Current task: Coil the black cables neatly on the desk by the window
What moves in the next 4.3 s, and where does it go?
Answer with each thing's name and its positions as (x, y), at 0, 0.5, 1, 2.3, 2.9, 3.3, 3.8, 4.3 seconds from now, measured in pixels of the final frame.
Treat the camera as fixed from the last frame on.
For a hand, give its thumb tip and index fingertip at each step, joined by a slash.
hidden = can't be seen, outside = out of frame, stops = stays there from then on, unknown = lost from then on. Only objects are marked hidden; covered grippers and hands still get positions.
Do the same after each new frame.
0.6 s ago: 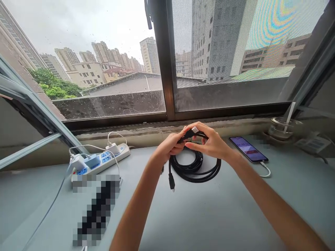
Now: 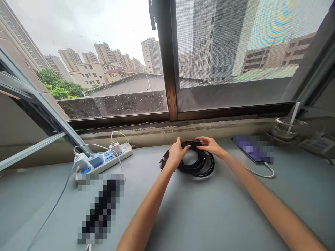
coiled black cable: (194, 158) (189, 154) stops
left hand: (189, 145)/(183, 141) (182, 142)/(178, 141) (169, 138)/(170, 144) (164, 145)/(166, 152) stops
right hand: (196, 147)/(195, 140) (193, 143)/(191, 137) (201, 138)/(199, 140) (197, 141)/(199, 142) stops

